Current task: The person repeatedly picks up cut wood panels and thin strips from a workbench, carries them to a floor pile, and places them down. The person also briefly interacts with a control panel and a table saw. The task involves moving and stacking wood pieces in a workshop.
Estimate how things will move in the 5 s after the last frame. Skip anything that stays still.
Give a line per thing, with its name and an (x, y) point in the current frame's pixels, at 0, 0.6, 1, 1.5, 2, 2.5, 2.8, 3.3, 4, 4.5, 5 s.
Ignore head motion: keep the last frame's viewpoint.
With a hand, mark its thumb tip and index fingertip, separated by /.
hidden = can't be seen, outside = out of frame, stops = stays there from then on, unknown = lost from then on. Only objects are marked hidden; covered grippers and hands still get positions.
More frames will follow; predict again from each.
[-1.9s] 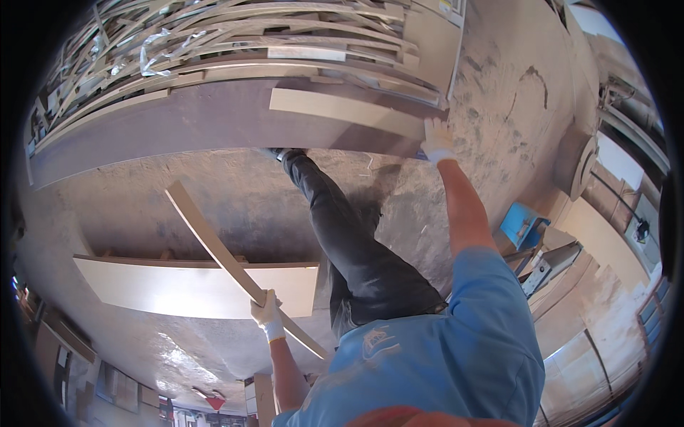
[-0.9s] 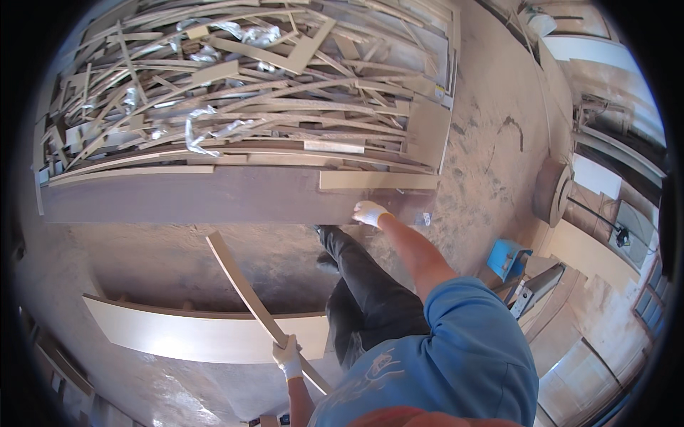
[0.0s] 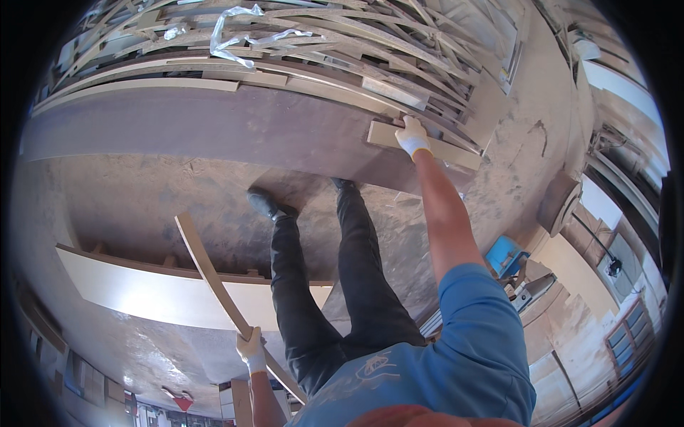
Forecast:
long thin wood strip: (233, 312) (257, 301) (270, 304) (285, 308) (243, 293) (132, 314) (105, 325) hidden hidden hidden hidden
short wide wood offcut: (427, 146) (420, 146) (419, 150) (420, 129) (420, 129) hidden hidden hidden hidden hidden hidden
left hand: (257, 328)/(253, 331) (283, 318)/(278, 321) (292, 317)/(286, 320) (298, 312)/(293, 314) (257, 298)/(257, 298) (124, 312)/(133, 305) (91, 325)/(101, 315) unknown
right hand: (398, 132)/(402, 119) (404, 129)/(402, 125) (402, 153)/(400, 135) (393, 190)/(396, 184) (305, 190)/(309, 175) (81, 224)/(64, 241) (28, 213)/(26, 231) unknown

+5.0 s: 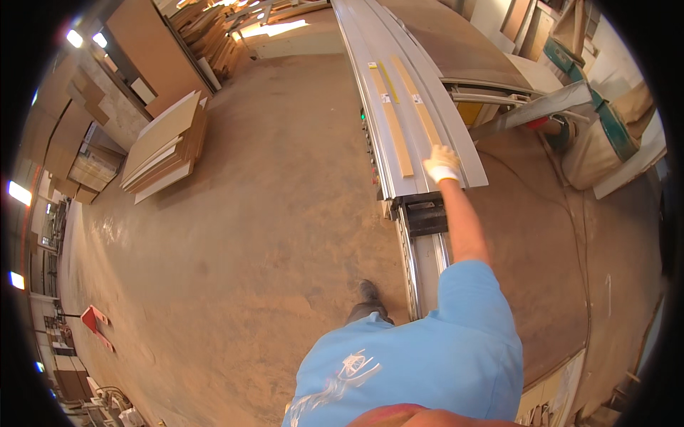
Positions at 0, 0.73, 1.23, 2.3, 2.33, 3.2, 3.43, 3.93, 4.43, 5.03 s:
thin labelled wood strip: (392, 117) (403, 109) hidden hidden hidden hidden hidden hidden hidden hidden
left hand: (305, 397)/(304, 400) (288, 341)/(289, 343) (315, 364)/(320, 367) (333, 406)/(339, 400) (323, 412)/(329, 406) outside outside outside outside outside
right hand: (426, 160)/(437, 150) (430, 168)/(436, 157) (300, 286)/(296, 277) (198, 415)/(199, 419) (202, 413)/(204, 416) outside outside outside outside outside

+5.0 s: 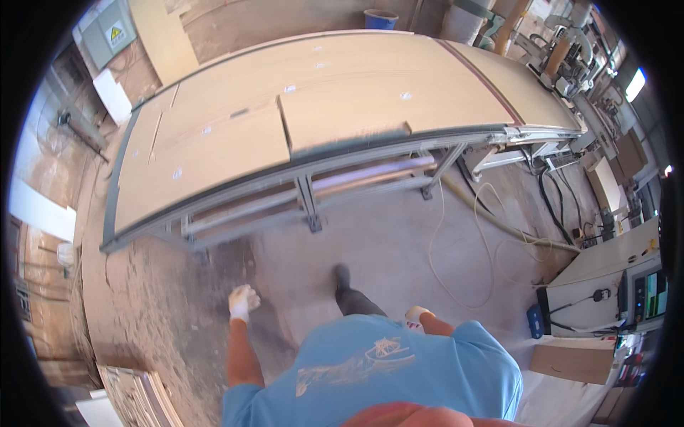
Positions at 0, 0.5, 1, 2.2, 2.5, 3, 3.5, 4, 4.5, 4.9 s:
large notched wood panel: (393, 99) (393, 99) (378, 118) (385, 112) (385, 111) (389, 114) (370, 119) (342, 176) (354, 138) (335, 219)
left hand: (249, 292)/(251, 290) (274, 212)/(276, 209) (292, 215)/(275, 213) (248, 226)/(247, 232) (241, 222)/(247, 231) (243, 213)/(247, 224) (213, 238)/(213, 250) (252, 219)/(233, 221) (309, 208)/(294, 201) (325, 304)/(329, 312)
right hand: (407, 320)/(407, 325) (375, 222)/(372, 221) (425, 195)/(430, 191) (434, 206)/(433, 211) (431, 205)/(428, 207) (433, 196)/(431, 198) (421, 207)/(419, 210) (396, 237)/(391, 238) (400, 199)/(398, 199) (376, 145)/(378, 143)

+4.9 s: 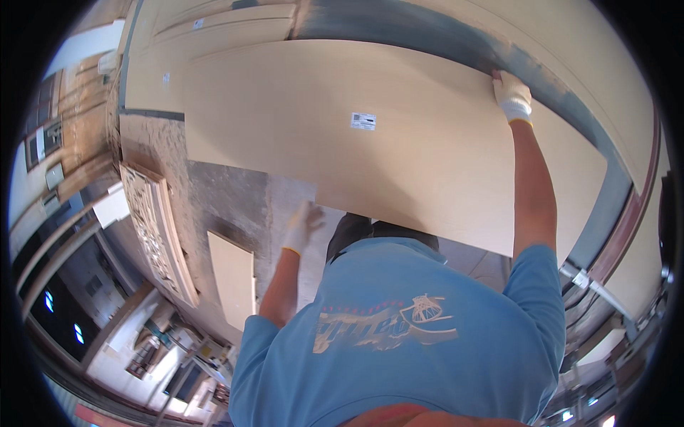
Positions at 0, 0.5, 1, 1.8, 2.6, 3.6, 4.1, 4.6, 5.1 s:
large notched wood panel: (366, 126) (339, 155) (339, 140) (241, 192) (253, 246) (251, 266) (255, 264) (256, 275) (254, 273)
left hand: (304, 195)/(310, 197) (325, 200)/(334, 190) (340, 176)/(346, 163) (271, 235)/(274, 228) (279, 275)/(284, 269) (272, 287)/(278, 281) (279, 278)/(288, 275) (275, 288)/(278, 298) (275, 298)/(281, 305)
right hand: (497, 76)/(503, 75) (465, 85)/(473, 87) (471, 63)/(472, 53) (217, 127)/(225, 113) (209, 204)/(214, 190) (210, 228)/(214, 217) (254, 198)/(249, 188) (283, 189)/(292, 176) (298, 195)/(308, 183)

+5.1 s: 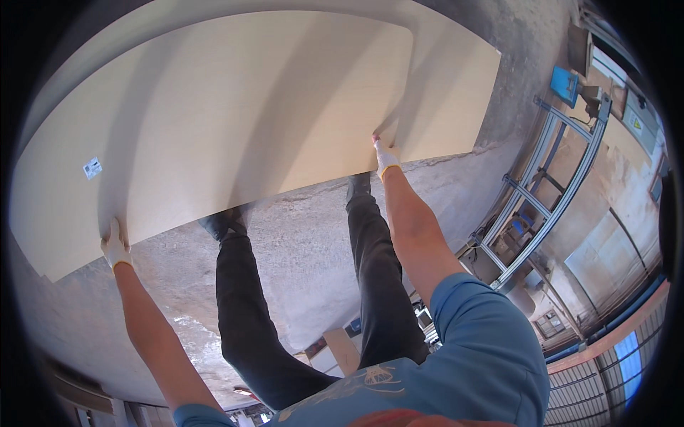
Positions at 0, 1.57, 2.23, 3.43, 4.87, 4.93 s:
large notched wood panel: (139, 139) (575, 211) stops
small rectangular wood panel: hidden (614, 160) (614, 160) (614, 146) (621, 138) (619, 140)
left hand: (113, 218)/(107, 230) (421, 136)/(401, 141) (541, 124)/(534, 117) (592, 103)/(590, 99) (610, 129)/(602, 121) (600, 131)/(591, 124)
right hand: (372, 137)/(385, 140) (461, 222)/(455, 215) (522, 189)/(519, 184) (578, 128)/(578, 131) (596, 117)/(589, 109) (596, 112)/(590, 106)

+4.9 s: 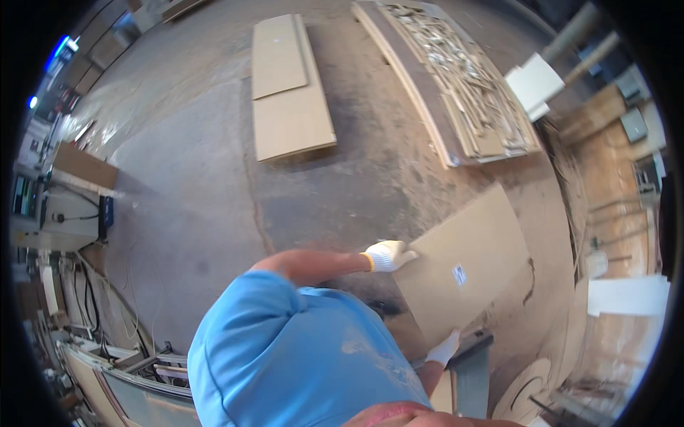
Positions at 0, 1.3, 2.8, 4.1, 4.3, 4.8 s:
small rectangular wood panel: (462, 270) (283, 123) (288, 166) stops
short narrow labelled wood strip: outside outside outside (364, 417) outside outside
left hand: (416, 251)/(405, 250) (277, 187)/(284, 199) (290, 195)/(292, 194) (309, 243)/(307, 238) (323, 277)/(322, 272) (309, 237)/(306, 236)
right hand: (458, 321)/(451, 314) (338, 178)/(339, 191) (311, 293)/(315, 290) (322, 418)/(329, 422) outside (302, 426)/outside

